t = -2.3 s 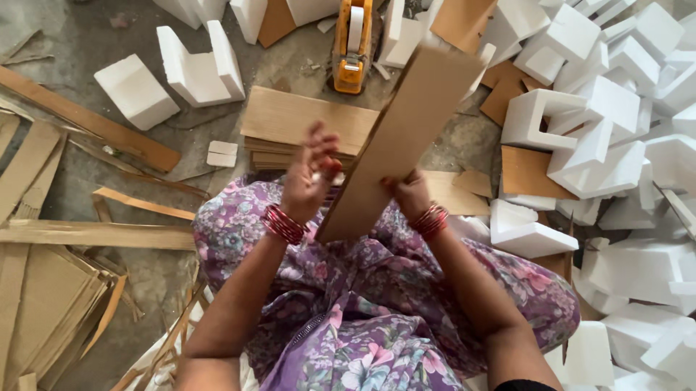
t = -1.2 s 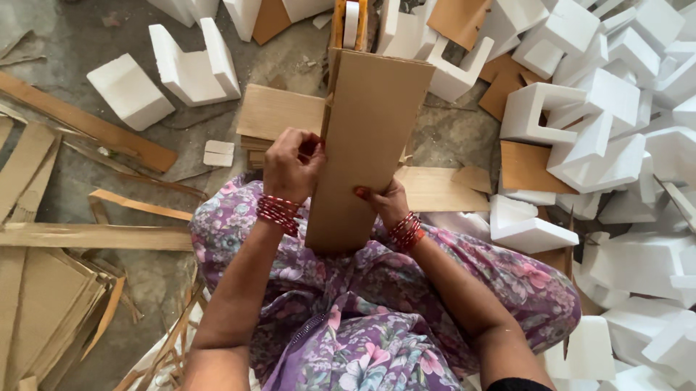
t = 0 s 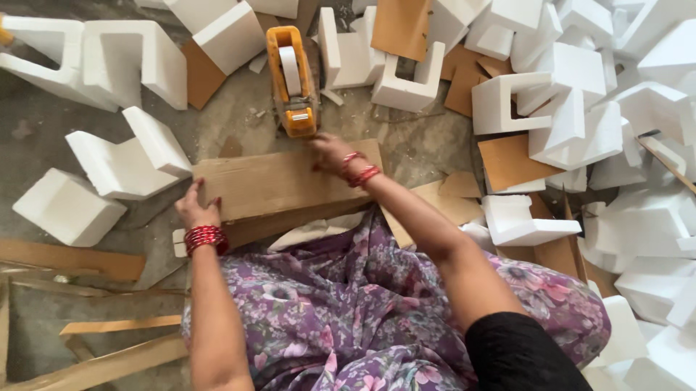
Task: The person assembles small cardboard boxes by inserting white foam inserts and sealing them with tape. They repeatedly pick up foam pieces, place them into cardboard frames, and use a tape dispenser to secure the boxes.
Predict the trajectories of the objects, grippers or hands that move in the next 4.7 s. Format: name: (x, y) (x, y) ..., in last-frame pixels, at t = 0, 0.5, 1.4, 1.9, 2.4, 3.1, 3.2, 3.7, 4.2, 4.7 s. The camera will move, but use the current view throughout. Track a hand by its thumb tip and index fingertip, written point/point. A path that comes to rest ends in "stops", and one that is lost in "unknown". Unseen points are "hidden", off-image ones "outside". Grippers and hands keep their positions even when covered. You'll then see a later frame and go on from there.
long tan cardboard panel: (285, 179) (281, 176) (287, 166) (294, 170) (287, 173) (293, 157) stops
stack of cardboard strips: (291, 220) (291, 220) (294, 199) (297, 204) (290, 193) (299, 185) stops
tan and orange cardboard sheet: (435, 212) (435, 212) (435, 212) (435, 212) (435, 212) (435, 212) (435, 212) (435, 212) (473, 148) (478, 106)
left hand: (218, 201)/(196, 180) (319, 212)/(322, 150) (259, 146)/(232, 129) (227, 153)/(202, 140) (247, 166)/(215, 149) (268, 202)/(288, 146) (266, 194)/(288, 146) (281, 206)/(293, 140) (309, 205)/(304, 164) (293, 202)/(287, 176)
right hand: (316, 166)/(307, 142) (391, 195)/(385, 176) (371, 165)/(386, 126) (367, 187)/(370, 138) (341, 193)/(316, 133) (327, 192)/(297, 152) (326, 191)/(296, 151) (407, 181)/(387, 148) (483, 149)/(480, 147) (487, 126)/(497, 113)

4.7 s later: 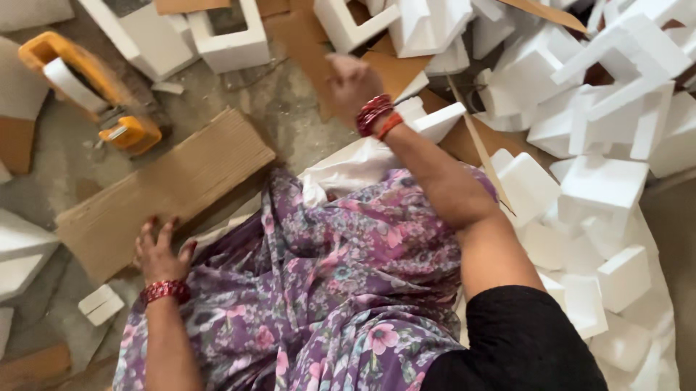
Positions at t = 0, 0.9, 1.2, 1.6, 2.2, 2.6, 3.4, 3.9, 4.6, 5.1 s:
tan and orange cardboard sheet: (313, 60) (340, 85) stops
cardboard sheet with torn corner: (482, 152) (479, 122) (584, 80) (281, 140) (290, 162) (213, 155) (176, 186) (161, 173) stops
orange-brown cardboard sheet: (495, 141) (495, 141) (495, 141) (495, 141) (495, 141) (495, 141) (495, 141) (495, 141) (499, 125) (479, 78)
left hand: (195, 242)/(173, 220) (160, 242)/(151, 237) (162, 236)/(155, 222) (264, 177)/(253, 139) (141, 192)/(119, 166) (140, 190)/(125, 177) (105, 250)/(112, 220) (129, 238)/(131, 222) (117, 255)/(117, 236) (181, 185)/(176, 166)
right hand: (330, 77)/(332, 58) (459, 161)/(473, 129) (596, 81)/(599, 68) (360, 137)/(338, 126) (335, 152)/(323, 144) (306, 135)/(288, 125) (232, 195)/(197, 192) (429, 125)/(426, 118) (519, 145)/(532, 128) unknown

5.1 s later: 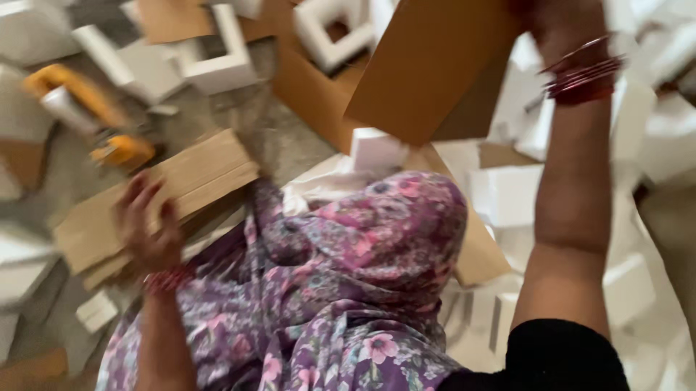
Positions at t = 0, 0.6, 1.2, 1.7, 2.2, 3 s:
orange-brown cardboard sheet: (460, 84) outside (343, 123) (218, 115) (325, 135) (325, 135)
creased tan cardboard sheet: (470, 230) (289, 129) (220, 170) (141, 216) (166, 191) (154, 207)
left hand: (167, 208)/(161, 190) (242, 141)/(251, 145) (230, 125)/(205, 93) (4, 318)/outside (87, 232)/(66, 230) (139, 206)/(108, 195)

